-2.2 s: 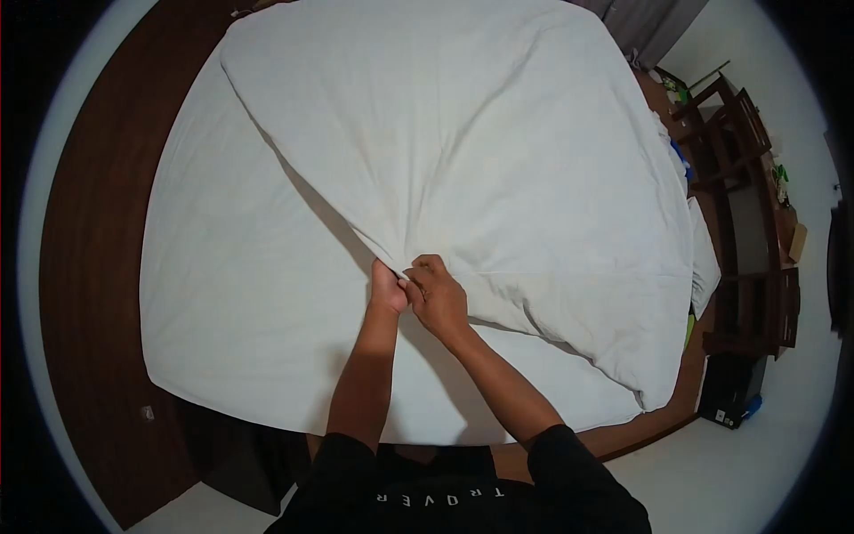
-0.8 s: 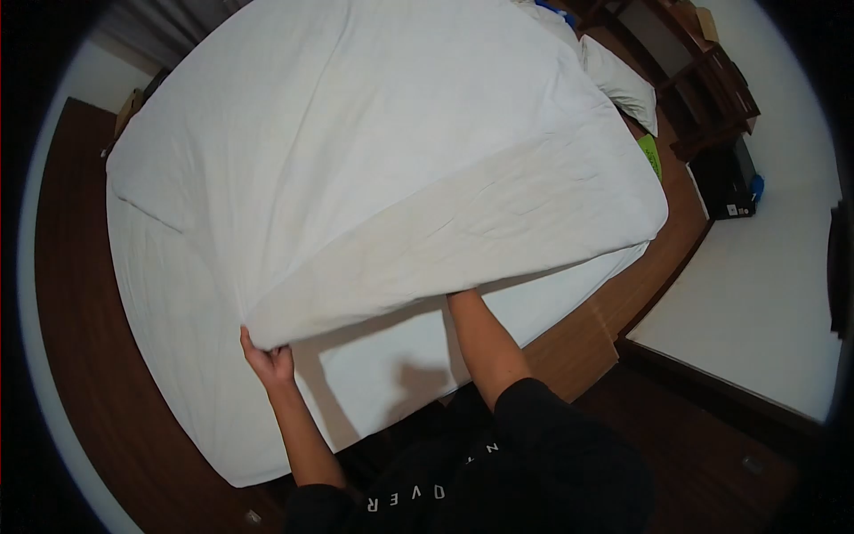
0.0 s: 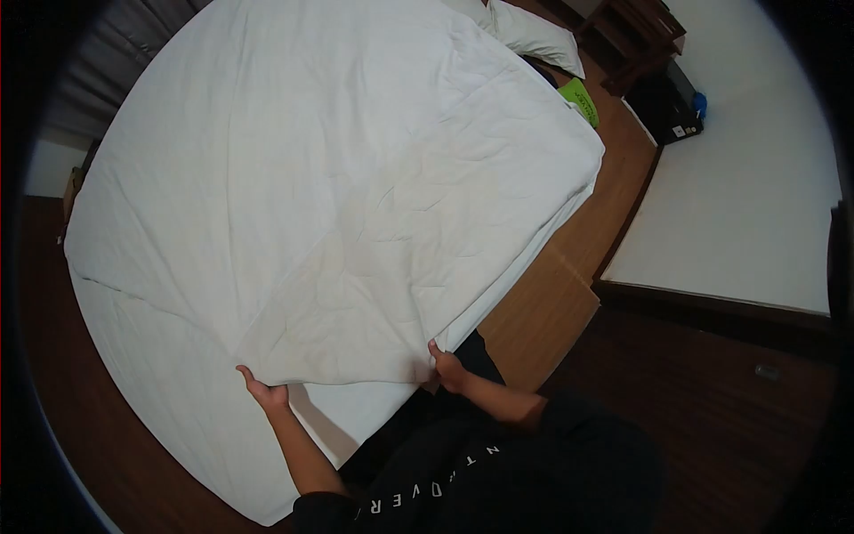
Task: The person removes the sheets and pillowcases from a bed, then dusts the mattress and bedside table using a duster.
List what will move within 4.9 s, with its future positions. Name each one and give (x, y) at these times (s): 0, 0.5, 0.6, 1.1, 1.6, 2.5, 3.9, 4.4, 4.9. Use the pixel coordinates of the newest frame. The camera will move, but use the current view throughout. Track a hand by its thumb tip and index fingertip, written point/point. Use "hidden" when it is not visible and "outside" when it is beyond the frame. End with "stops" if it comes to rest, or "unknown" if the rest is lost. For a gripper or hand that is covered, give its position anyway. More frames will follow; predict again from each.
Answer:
white quilted mattress protector: (320, 194) (321, 197) (316, 201) (295, 250) (252, 294) (196, 365) (214, 392) (245, 374) (278, 222)
left hand: (238, 366)/(254, 347) (280, 348)/(290, 332) (278, 351)/(289, 336) (291, 410)/(296, 398) (278, 408)/(270, 397) (241, 438)/(254, 416) (268, 522)/(270, 521) (313, 484)/(323, 476) (333, 481)/(339, 477)
right hand: (430, 341)/(424, 349) (465, 338)/(451, 352) (462, 341)/(453, 356) (430, 401)/(432, 394) (311, 386)/(311, 366) (283, 460)/(288, 474) (323, 461)/(338, 459) (373, 433)/(357, 413) (397, 432)/(397, 424)

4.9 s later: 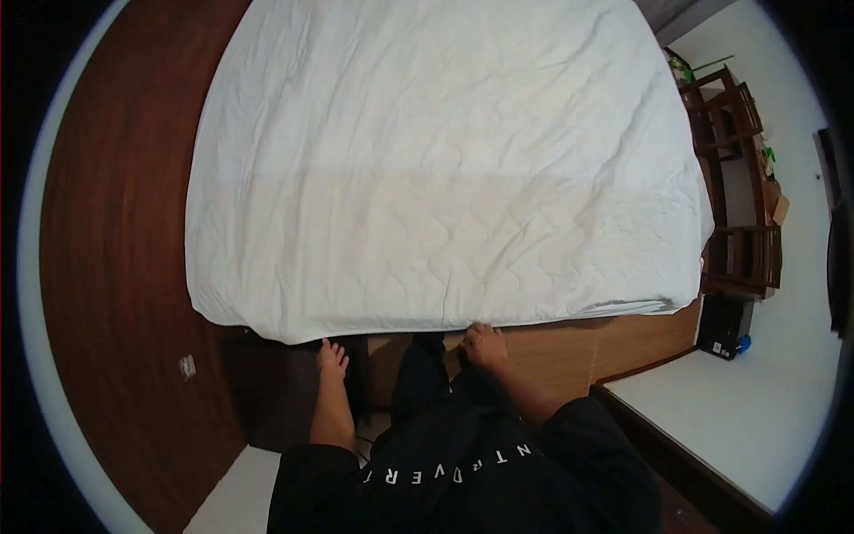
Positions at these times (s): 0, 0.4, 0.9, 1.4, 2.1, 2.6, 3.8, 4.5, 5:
white quilted mattress protector: (440, 147) (440, 147) (440, 147) (440, 147) (329, 134) (364, 104) (358, 98) (214, 177) (250, 167)
left hand: (324, 338)/(327, 340) (340, 335)/(340, 333) (384, 359)/(382, 356) (314, 363)/(316, 359) (208, 285)/(210, 288) (229, 258)/(232, 253) (240, 211)/(243, 210) (159, 344)/(165, 334) (208, 305)/(218, 311)
right hand: (467, 342)/(470, 336) (489, 340)/(495, 341) (506, 387)/(507, 389) (460, 335)/(465, 336) (290, 265)/(301, 266) (243, 229)/(252, 225) (213, 234)/(226, 224) (191, 288)/(195, 274) (227, 293)/(226, 279)

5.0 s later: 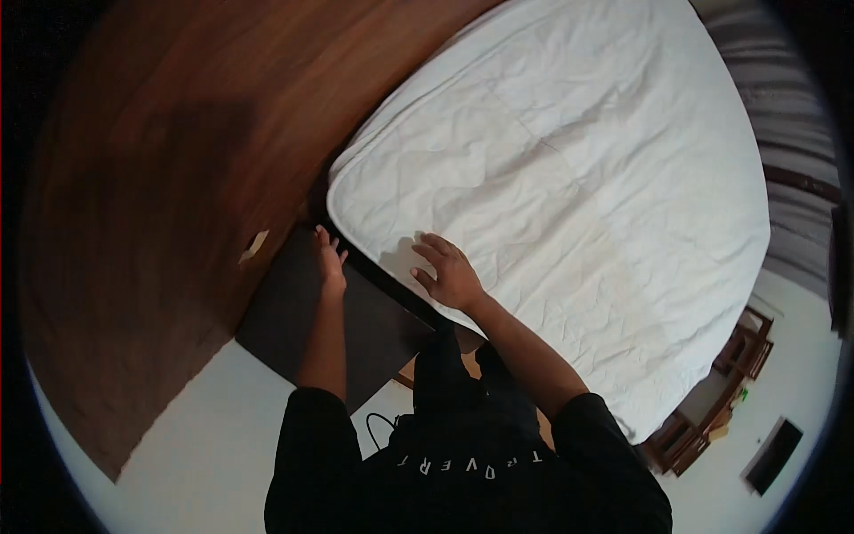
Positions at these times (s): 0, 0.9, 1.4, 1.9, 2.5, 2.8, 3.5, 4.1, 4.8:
white quilted mattress protector: (580, 194) (668, 286) (602, 193) (602, 193) (602, 193) (602, 193) (602, 193) (659, 336) (660, 331)
left hand: (329, 227)/(325, 230) (411, 238)/(399, 241) (516, 338)/(506, 327) (529, 359)/(522, 356) (611, 407)/(607, 403) (623, 423)/(621, 418) (637, 439)/(646, 434) (637, 443)/(639, 439) (634, 442)/(636, 436)
right hand: (418, 271)/(419, 246) (537, 369)/(536, 363) (536, 433)/(531, 427) (523, 463)/(516, 463) (583, 461)/(577, 459) (605, 449)/(598, 447) (642, 436)/(641, 433) stops

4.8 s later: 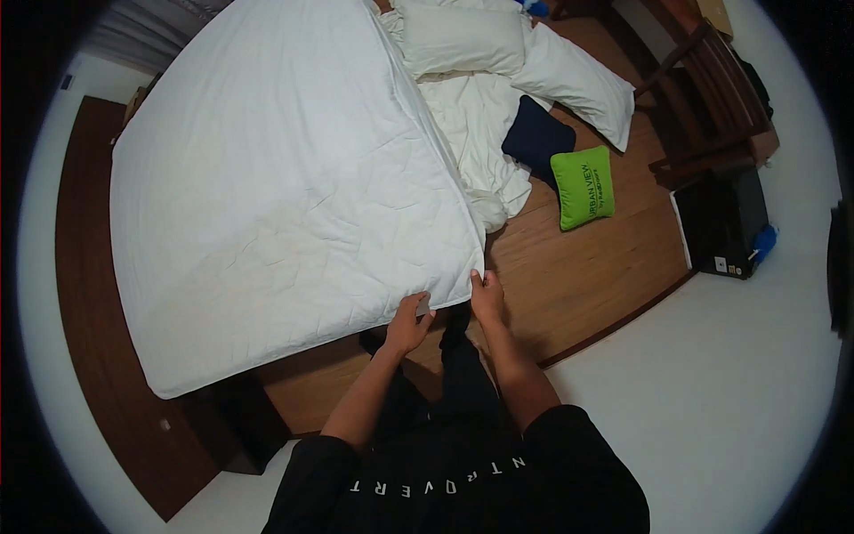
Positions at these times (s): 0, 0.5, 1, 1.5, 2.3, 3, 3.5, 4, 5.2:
white quilted mattress protector: (287, 194) (268, 177) stops
left hand: (432, 314)/(426, 299) (402, 324)/(400, 336) (453, 299)/(446, 301) (418, 266)/(411, 273) (494, 230)/(489, 241) (551, 145)/(541, 155) (513, 82)/(519, 95) (507, 66)/(534, 80) (570, 60)/(569, 71)
right hand: (478, 271)/(481, 276) (513, 323)/(512, 328) (513, 322)/(509, 320) (572, 356)/(567, 365) (622, 207)/(617, 214) (648, 148)/(644, 155) (631, 84)/(627, 92) (622, 63)/(620, 73) (574, 66)/(578, 66)

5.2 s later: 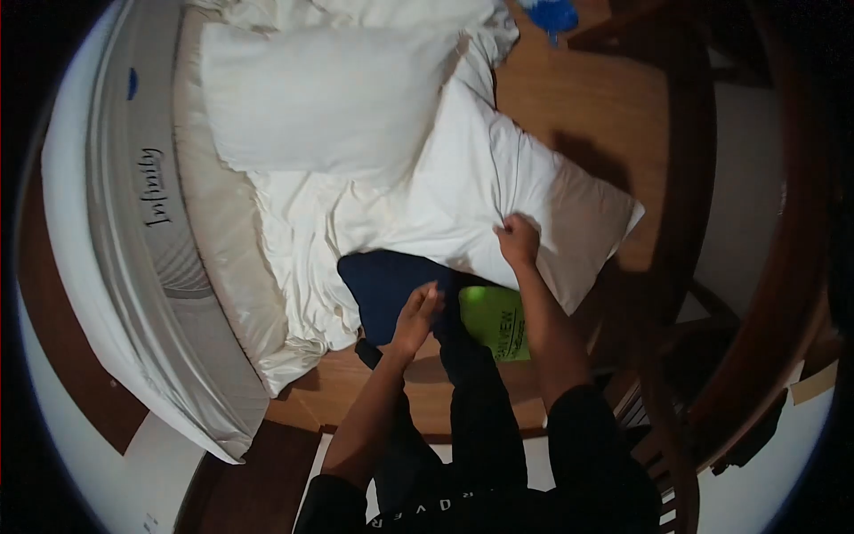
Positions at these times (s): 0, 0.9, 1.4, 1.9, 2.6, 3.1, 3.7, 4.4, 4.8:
white pillow: (514, 207) (393, 419) (130, 312) (75, 168) hidden hidden hidden hidden hidden
left hand: (434, 290)/(436, 286) outside/(256, 474) unknown
right hand: (496, 228)/(508, 228) outside (561, 281)/(549, 264) unknown

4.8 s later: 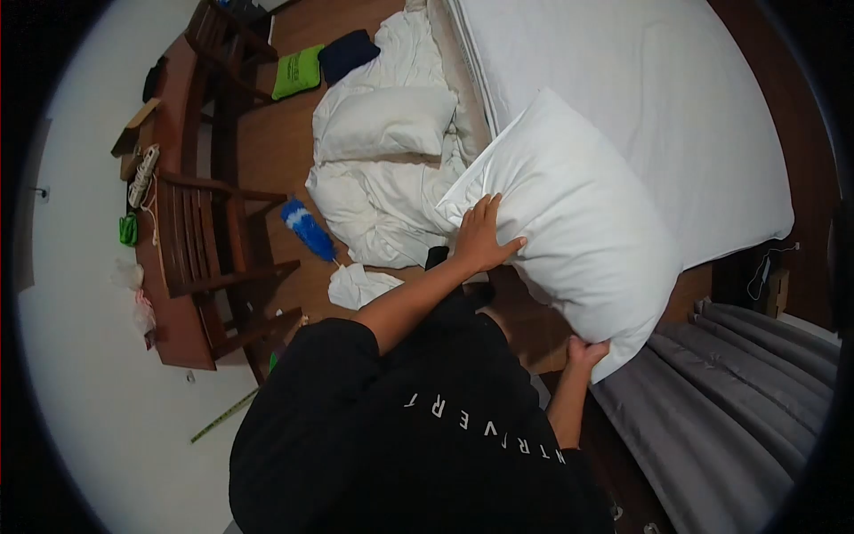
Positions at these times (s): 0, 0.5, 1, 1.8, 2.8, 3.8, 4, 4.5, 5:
white pillow: (574, 227) (585, 208) stops
blue and white duster: (308, 230) (308, 230) (308, 230) (308, 230) (308, 230) (308, 230) (308, 230) (307, 226) (297, 192)
left hand: (521, 238)/(493, 195) (500, 256)/(496, 250) (510, 275)/(508, 268) (415, 271)/(415, 267) (365, 287)/(368, 287) (313, 231)/(318, 233) (316, 231)/(320, 233) (327, 239)/(326, 245) (312, 201)/(318, 206)
right hand: (612, 327)/(606, 310) (626, 295)/(605, 288) (586, 291)/(566, 288) (537, 319)/(529, 320) (495, 252)/(489, 255) (324, 229)/(327, 235) (326, 222)/(328, 226) (338, 196)/(339, 203) (333, 202)/(336, 206)

